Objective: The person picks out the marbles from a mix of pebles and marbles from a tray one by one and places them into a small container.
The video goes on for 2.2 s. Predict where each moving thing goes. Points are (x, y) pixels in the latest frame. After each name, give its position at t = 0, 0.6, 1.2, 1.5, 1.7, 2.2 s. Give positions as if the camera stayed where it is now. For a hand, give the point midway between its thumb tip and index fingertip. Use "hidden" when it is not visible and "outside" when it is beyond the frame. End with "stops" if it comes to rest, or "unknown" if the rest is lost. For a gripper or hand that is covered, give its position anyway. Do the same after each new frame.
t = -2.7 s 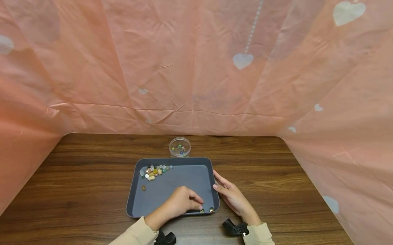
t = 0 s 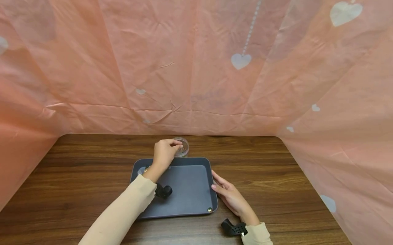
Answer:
left hand: (186, 146) (203, 177) (213, 201) (215, 209) (216, 210) unknown

